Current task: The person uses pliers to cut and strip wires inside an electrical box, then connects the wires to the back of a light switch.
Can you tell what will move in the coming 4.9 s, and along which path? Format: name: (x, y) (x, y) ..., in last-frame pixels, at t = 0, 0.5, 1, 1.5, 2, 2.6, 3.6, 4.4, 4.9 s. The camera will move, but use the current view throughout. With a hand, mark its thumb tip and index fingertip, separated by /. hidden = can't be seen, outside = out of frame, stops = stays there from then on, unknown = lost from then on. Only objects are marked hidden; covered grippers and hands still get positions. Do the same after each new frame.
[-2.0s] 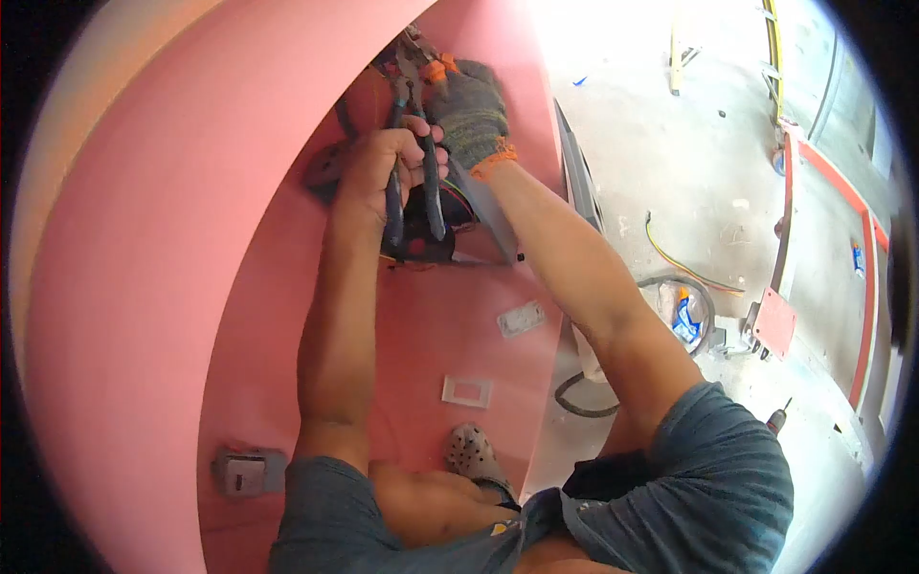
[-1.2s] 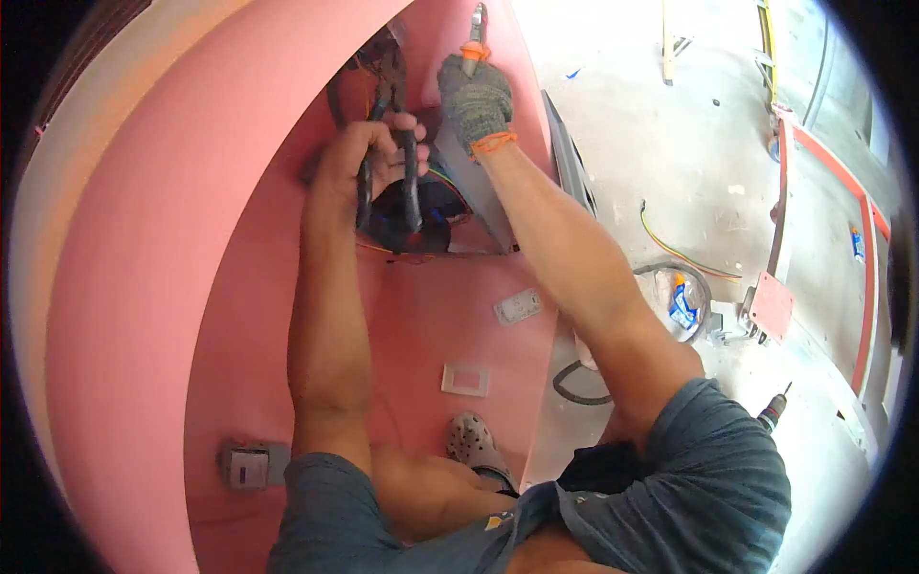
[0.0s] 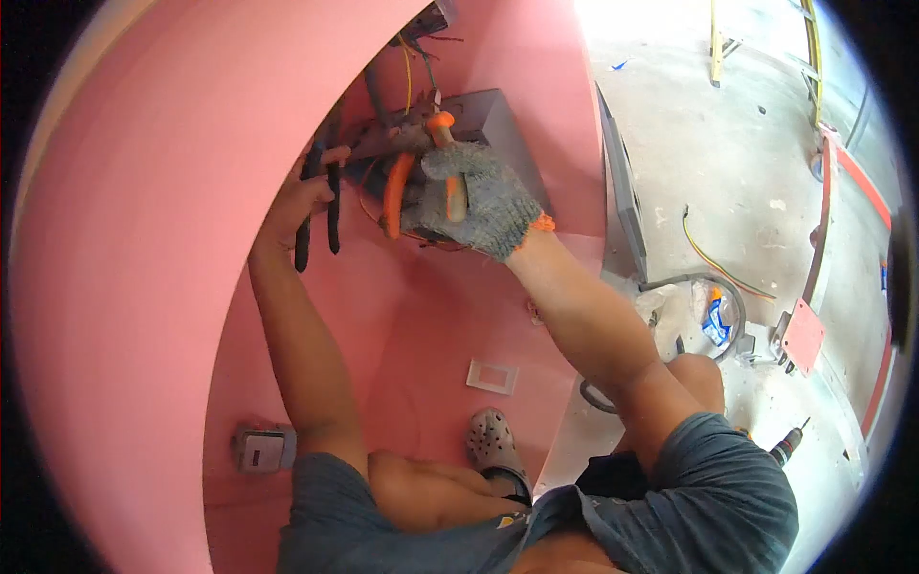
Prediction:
black-handled pliers: (322, 179) (393, 148) (408, 133) (387, 145) (469, 105) (439, 112) (458, 106) (440, 112) (434, 116)
orange-handled cutters: (428, 155) (471, 117) (485, 106) (507, 120) (540, 61) (511, 43) (519, 46) (498, 44) (500, 33)
left hand: (330, 191)/(347, 156) (395, 177)/(412, 142) (410, 167)/(426, 134) (388, 181)/(407, 162) (474, 122)/(492, 100) (448, 125)/(465, 108) (468, 118)/(483, 105) (438, 134)/(462, 109) (433, 138)/(454, 113)
right hand: (436, 161)/(417, 142) (452, 155)/(448, 154) (468, 129)/(494, 123) (503, 162)/(502, 132) (530, 92)/(538, 52) (521, 75)/(512, 48) (534, 83)/(515, 63) (512, 82)/(492, 48) (511, 58)/(501, 31)

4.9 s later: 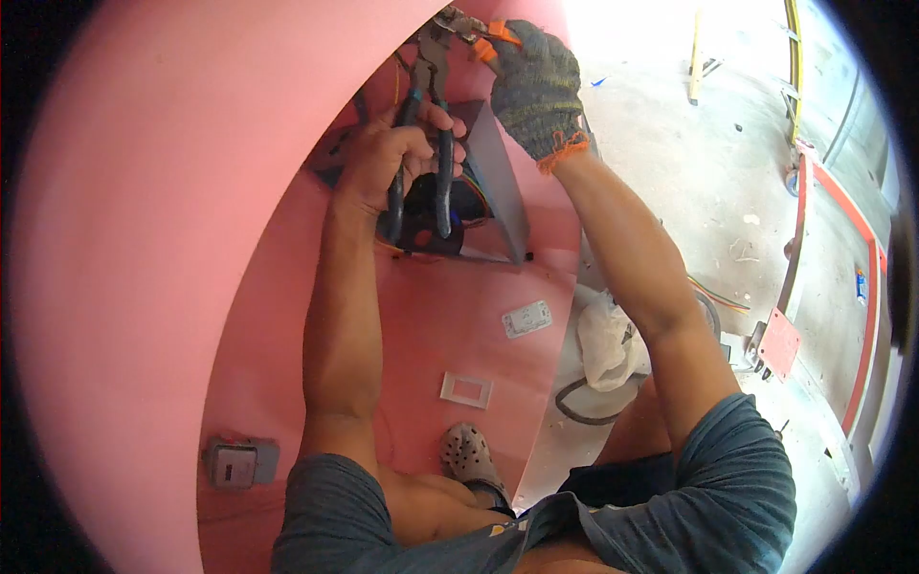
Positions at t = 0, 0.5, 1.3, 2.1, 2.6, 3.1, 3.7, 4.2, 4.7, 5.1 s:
black-handled pliers: (424, 123) (387, 129) (431, 129) (443, 118) (456, 113) (432, 125) (422, 229) (311, 245) (316, 236) (398, 162)
orange-handled cutters: (494, 43) (483, 24) (479, 67) (476, 69) (469, 69) (510, 19) (523, 108) (396, 178) (408, 166) (470, 130)
bunch of electrical wires: (402, 57) (406, 56) (413, 54) hidden hidden (423, 51) (423, 51) (423, 51) (420, 60) (434, 53)
left hand: (421, 146)/(444, 121) (377, 168)/(396, 146) (436, 151)/(449, 126) (443, 130)/(466, 103) (460, 115)/(478, 83) (426, 135)/(455, 111) (420, 252)/(447, 219) (316, 273)/(326, 236) (320, 263)/(334, 219) (404, 195)/(424, 154)
right hand: (503, 69)/(495, 41) (513, 30)/(509, 12) (474, 95)/(476, 81) (460, 75)/(460, 72) (454, 102)/(461, 90) (490, 48)/(483, 42) (488, 127)/(482, 108) (413, 180)/(377, 151) (400, 174)/(386, 157) (450, 161)/(462, 150)

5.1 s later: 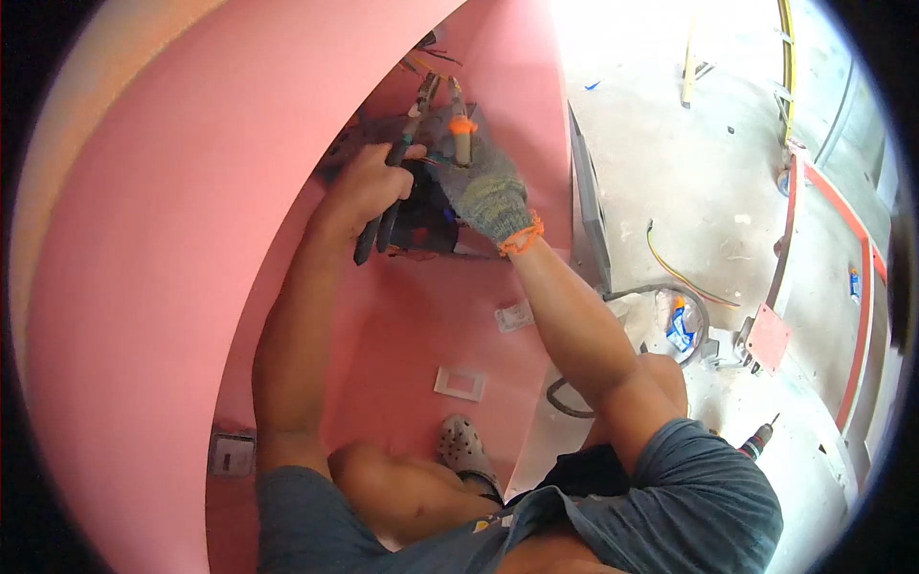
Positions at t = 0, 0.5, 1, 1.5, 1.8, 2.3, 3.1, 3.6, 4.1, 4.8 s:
black-handled pliers: (395, 161) (414, 145) (406, 139) (440, 132) (437, 132) (422, 137) (383, 142) (426, 151) (454, 134) (403, 283)
orange-handled cutters: (461, 132) (481, 96) (484, 71) (482, 65) (481, 59) (482, 63) (475, 51) (470, 84) (493, 98) (501, 276)
left hand: (400, 190)/(418, 154) (413, 169)/(435, 148) (414, 159)/(433, 137) (446, 145)/(462, 125) (440, 144)/(456, 121) (420, 148)/(437, 125) (374, 166)/(386, 144) (427, 165)/(434, 142) (459, 131)/(464, 111) (424, 316)/(441, 296)
right hand: (442, 160)/(453, 150) (473, 126)/(484, 96) (493, 99)/(483, 74) (478, 93)/(470, 68) (480, 86)/(478, 57) (491, 89)/(479, 62) (496, 59)/(477, 39) (460, 116)/(469, 93) (463, 101)/(476, 96) (538, 244)/(553, 228)

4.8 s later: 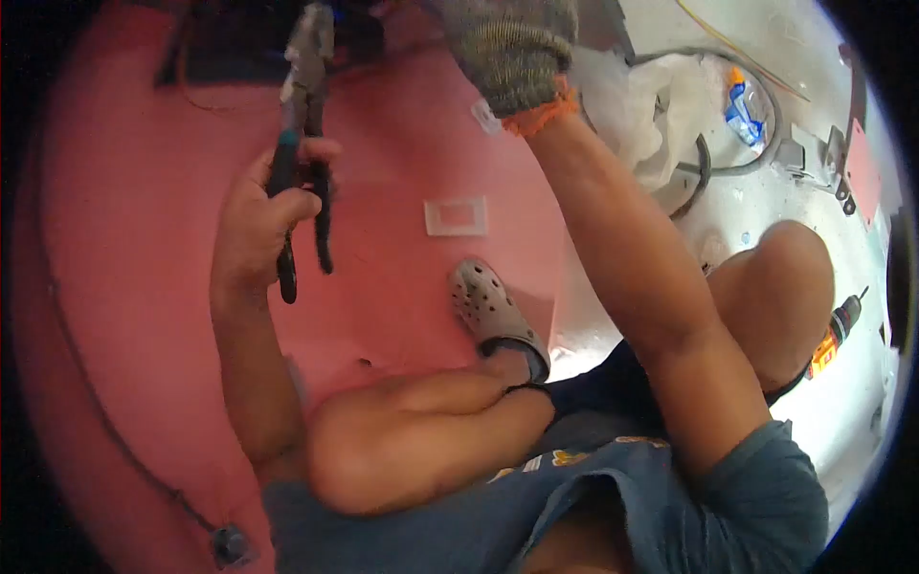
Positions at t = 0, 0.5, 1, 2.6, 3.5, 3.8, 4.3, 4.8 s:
black-handled pliers: (302, 143) (362, 190) (364, 152) stops
orange-handled cutters: (446, 67) (502, 160) (521, 168) stops
white light switch module: (487, 116) (487, 116) (487, 116) (487, 116) (508, 119) (549, 90) outside outside
left hand: (306, 199)/(325, 149) (437, 165)/(438, 159) (234, 75)/(243, 63) (266, 17)/(292, 18) outside (405, 41)/outside outside outside
right hand: outside (490, 172)/(481, 157) outside unknown

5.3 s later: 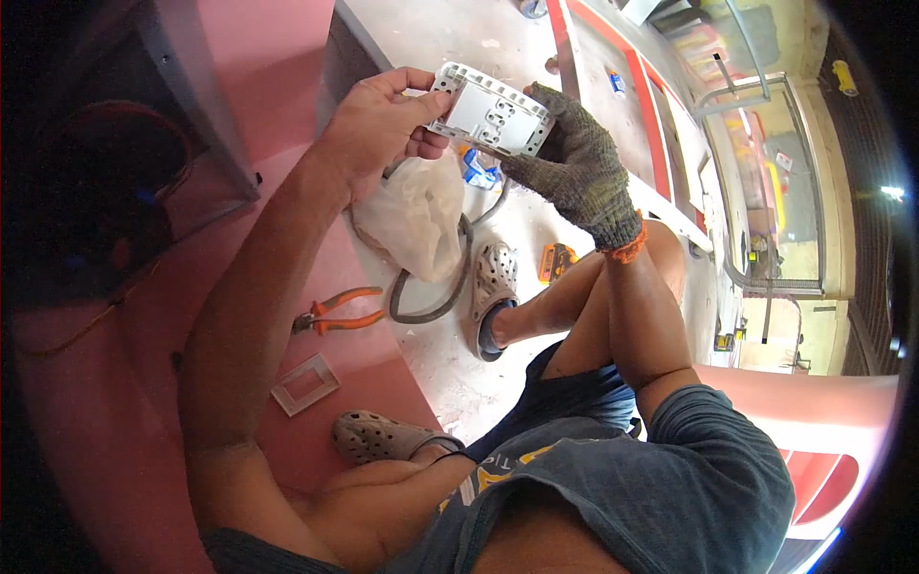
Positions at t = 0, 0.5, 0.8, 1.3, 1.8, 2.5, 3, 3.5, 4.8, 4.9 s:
white light switch module: (491, 113) (499, 94) (508, 89) (509, 85) (512, 80) (515, 88) (490, 80) outside hidden hidden
left hand: (449, 95)/(447, 94) (452, 80)/(454, 79) (461, 78)/(459, 78) (461, 75)/(461, 72) (468, 72)/(467, 66) (469, 79)/(464, 73) (458, 75)/(453, 54) (538, 42)/(537, 23) (520, 18)/outside outside
right hand: (505, 165)/(524, 100) (519, 144)/(544, 79) (524, 141)/(553, 78) (526, 132)/(557, 73) (528, 133)/(557, 75) (531, 135)/(560, 76) (534, 125)/(564, 58) (514, 121)/outside (697, 68)/outside (744, 90)/outside

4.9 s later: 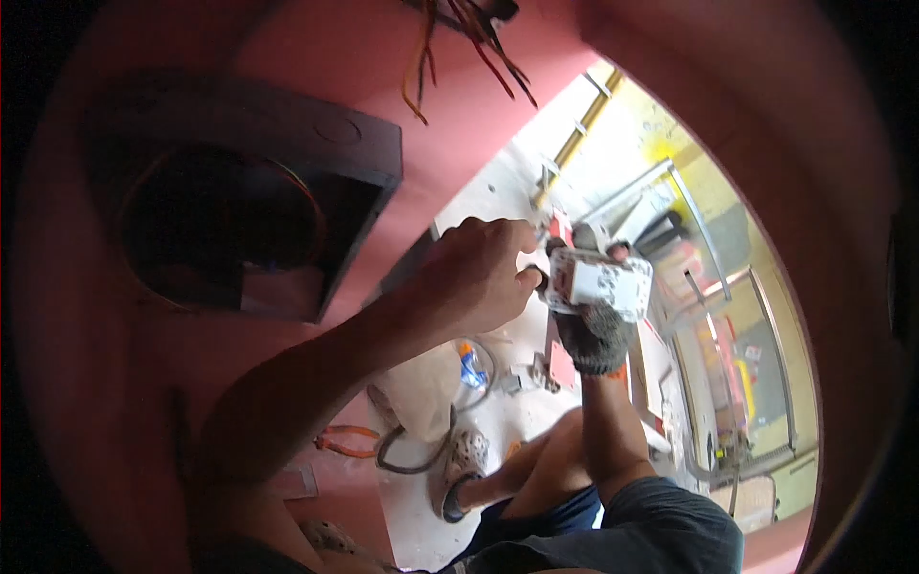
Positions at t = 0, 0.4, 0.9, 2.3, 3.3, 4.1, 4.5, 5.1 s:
white light switch module: (599, 284) (615, 283) (680, 138) (592, 62) (577, 40) (593, 31) stops
bunch of electrical wires: (467, 55) (494, 51) (498, 63) (532, 76) (530, 64) (522, 50) (525, 59) (511, 70)
left hand: (527, 263)/(520, 243) (461, 61)/(474, 40) (442, 66)/(462, 58) (529, 33)/(538, 31) (518, 32)/(524, 25) (494, 37)/(506, 18) (481, 68)/(492, 52) (472, 59)/(484, 52)
right hand: (602, 308)/(615, 250) (601, 303)/(627, 224) (600, 123)/(657, 48) (543, 78)/(556, 19) (528, 83)/(528, 39) (541, 63)/(555, 26) (559, 60)/(553, 38) (569, 52)/(552, 24)

